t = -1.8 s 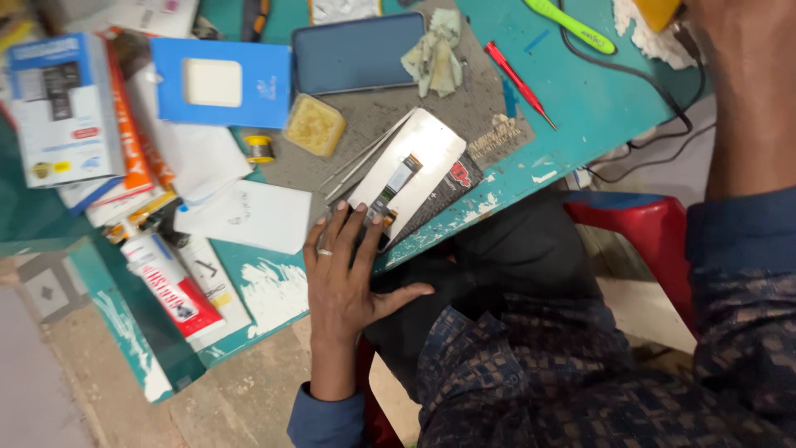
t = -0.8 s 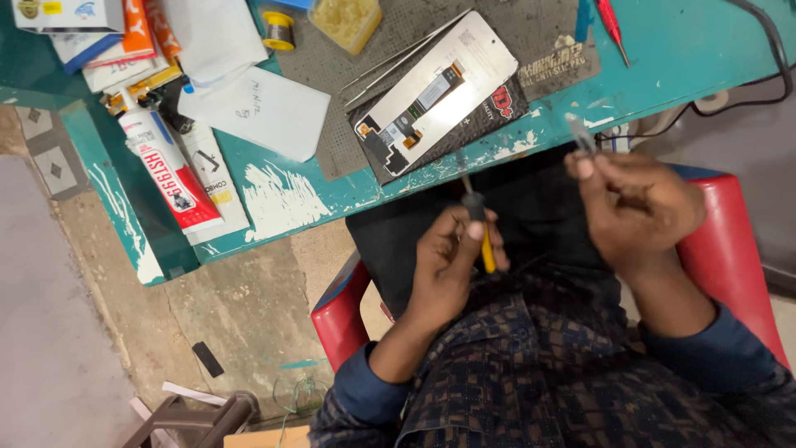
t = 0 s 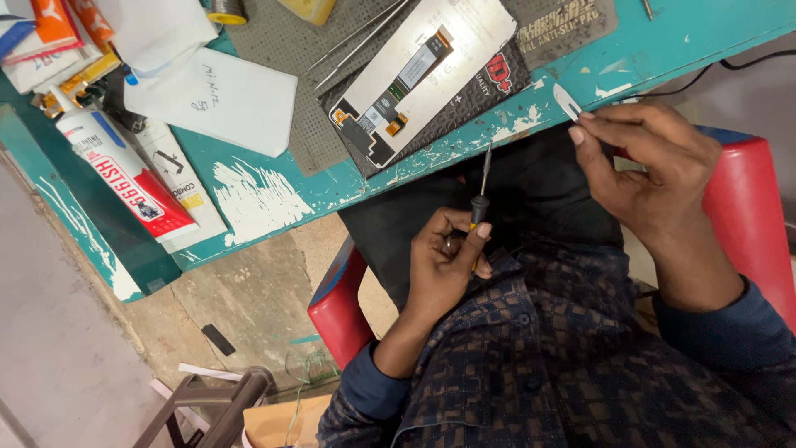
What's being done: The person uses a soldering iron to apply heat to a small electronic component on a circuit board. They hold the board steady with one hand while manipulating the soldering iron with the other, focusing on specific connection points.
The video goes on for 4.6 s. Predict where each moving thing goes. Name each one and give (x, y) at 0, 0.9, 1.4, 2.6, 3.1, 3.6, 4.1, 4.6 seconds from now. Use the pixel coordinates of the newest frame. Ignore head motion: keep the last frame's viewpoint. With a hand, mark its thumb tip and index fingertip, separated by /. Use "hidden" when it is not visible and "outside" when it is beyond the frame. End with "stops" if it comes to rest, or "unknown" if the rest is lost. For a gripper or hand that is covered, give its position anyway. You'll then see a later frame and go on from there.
yellow-handled soldering iron: (476, 220) (463, 228) (465, 231) (470, 234) (454, 231) (462, 233) (463, 239) (467, 234)
small steel scalpel blade: (570, 106) (514, 128) (512, 125) (497, 157) (493, 156) stops
left hand: (483, 228)/(479, 228) (474, 231)/(459, 232) (466, 235)/(469, 237) (463, 236)/(477, 237) (463, 234)/(450, 234) (454, 233)/(471, 237) (446, 229)/(472, 251) (458, 233)/(478, 238)
right hand: (576, 130)/(586, 114) (531, 159)/(521, 137) (525, 161)/(516, 142) (520, 165)/(511, 144) (522, 167)/(515, 146) (516, 169)/(510, 149) stops

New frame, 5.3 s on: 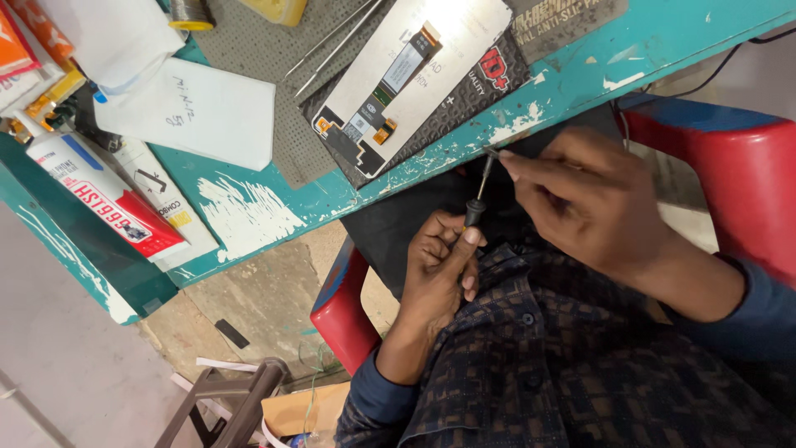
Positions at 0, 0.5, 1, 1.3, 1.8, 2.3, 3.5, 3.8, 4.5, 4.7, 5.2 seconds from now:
yellow-handled soldering iron: (471, 225) (461, 226) (482, 214) (565, 211) (673, 128) (676, 122) (687, 265) (748, 316) (724, 301) (727, 305) (714, 297)
silver phone display panel with flex cable: (410, 73) (410, 73) (410, 73) (410, 73) (410, 73) (416, 62) (399, 56) (398, 54) (405, 59) (406, 59) (413, 63)
left hand: (472, 231)/(471, 227) (460, 228)/(468, 219) (474, 220)/(483, 196) (554, 225)/(569, 214) (451, 202)/(414, 155) (442, 198)/(415, 137) (426, 206)/(438, 166) (433, 219)/(440, 177) (441, 222)/(448, 179) (443, 223)/(450, 180) (447, 226)/(450, 185)
right hand: (527, 160)/(518, 141) outside (673, 415)/(614, 356) (571, 236)/(575, 206) (731, 127)/(674, 87) (716, 115)/(666, 138) (636, 252)/(660, 220) (721, 277)/(700, 269) (716, 280)/(688, 254) (714, 285)/(692, 254) (687, 276)/(687, 255)

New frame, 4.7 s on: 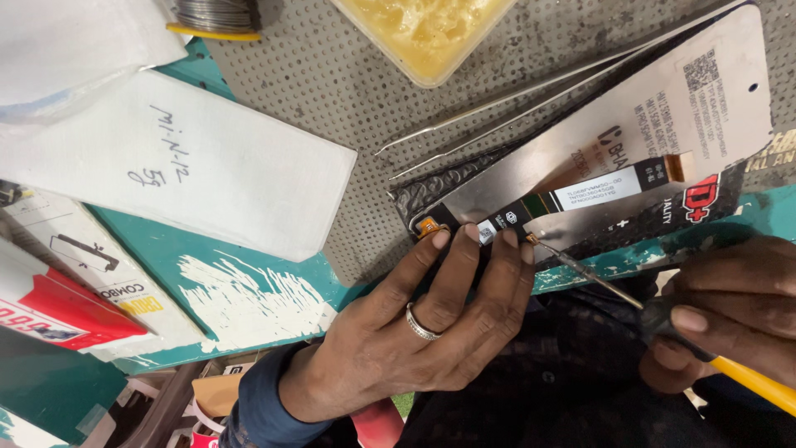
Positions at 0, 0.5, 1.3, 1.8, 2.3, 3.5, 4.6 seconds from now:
right hand: (694, 334)/(686, 307) (676, 326)/(688, 313) (692, 324)/(674, 300) (686, 323)/(672, 298) (692, 324)/(673, 304) (668, 315)/(668, 306) (683, 328)/(676, 312)

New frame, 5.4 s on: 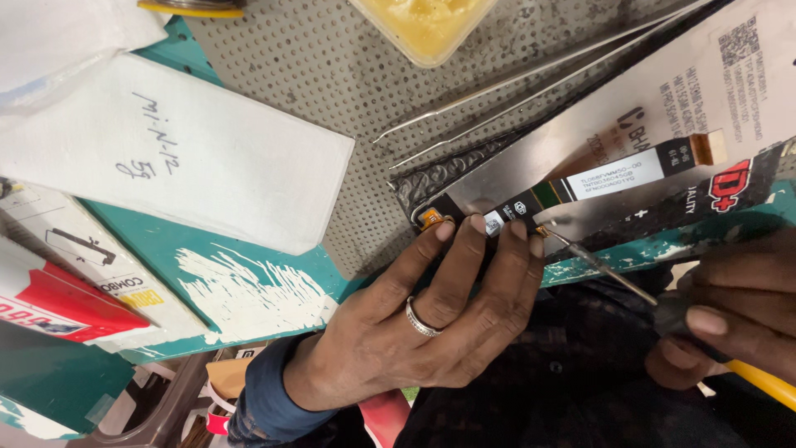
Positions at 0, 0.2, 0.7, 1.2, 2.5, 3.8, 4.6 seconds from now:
yellow-handled soldering iron: (724, 360) (719, 359) (716, 361) (717, 362) (772, 205) (734, 319) (726, 323)
silver phone display panel with flex cable: (609, 143) (609, 144) (608, 144) (606, 144) (539, 78) (621, 100) (627, 104)
left hand: (519, 291)/(535, 243) (519, 293)/(536, 245) (522, 295)/(534, 247) (520, 293)/(534, 246) (475, 216)/(452, 172) (539, 289)/(547, 254) (544, 300)/(540, 262)
right hand: (702, 317)/(691, 296) (696, 322)/(690, 304) (706, 326)/(691, 308) (702, 323)/(699, 310) (739, 197)/(770, 161) (689, 272)/(718, 270) (677, 284)/(700, 277)

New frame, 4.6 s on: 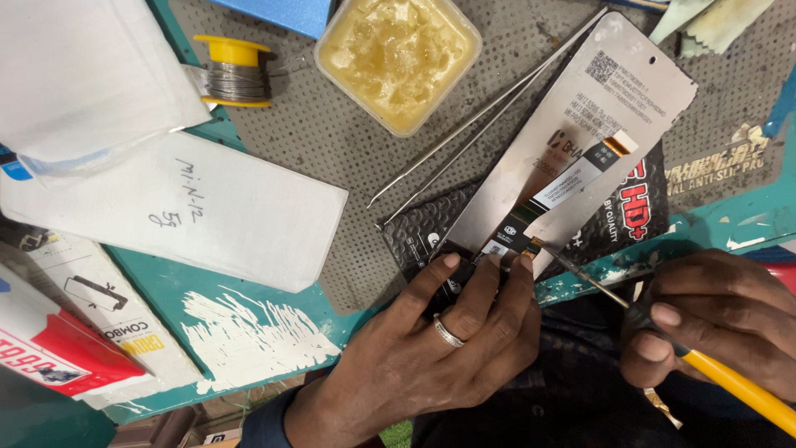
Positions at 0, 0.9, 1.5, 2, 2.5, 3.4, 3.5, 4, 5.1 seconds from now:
yellow-handled soldering iron: (684, 352) (673, 358) (676, 359) (677, 361) (678, 360) (676, 359) (676, 359) (673, 362) (668, 362)

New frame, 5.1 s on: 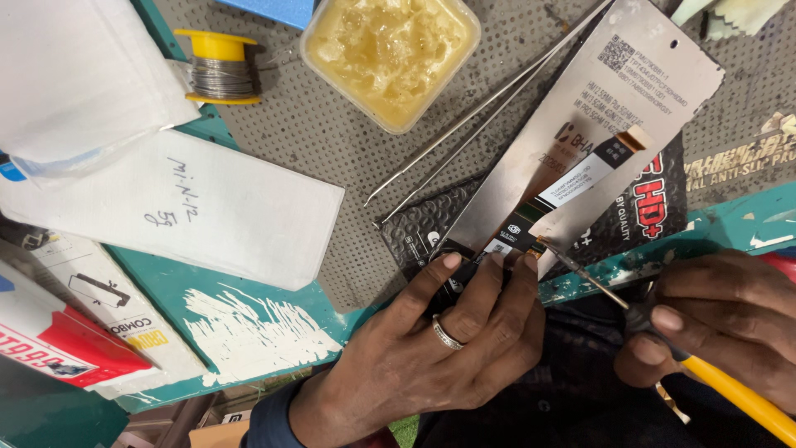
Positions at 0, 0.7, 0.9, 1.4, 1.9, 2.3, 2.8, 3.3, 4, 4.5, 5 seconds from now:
yellow-handled soldering iron: (683, 358) (692, 363) (717, 360) (730, 199) (714, 158) (698, 164) (697, 176) (700, 170) (773, 204) (792, 236) outside
silver phone display panel with flex cable: (573, 156) (572, 155) (567, 153) (512, 128) (513, 102) (508, 102) (514, 120) (518, 128) (531, 114) (544, 116) (540, 124)
left hand: (524, 329)/(519, 301) (517, 328)/(518, 300) (505, 314)/(507, 299) (465, 256)/(469, 248) (466, 186)/(474, 159) (464, 191)/(476, 172) (458, 211)/(457, 202) (421, 211)/(418, 218) (507, 230)/(491, 224) (498, 239)/(492, 235) (433, 258)/(431, 256)
right hand: (644, 318)/(662, 313) (658, 319)/(667, 319) (679, 318)/(678, 314) (716, 187)/(718, 163) (692, 136)/(708, 120) (679, 140)/(692, 130) (674, 153)/(681, 140) (681, 142)/(691, 128) (746, 189)/(767, 160) (763, 226)/(789, 191) (776, 230)/(779, 200)

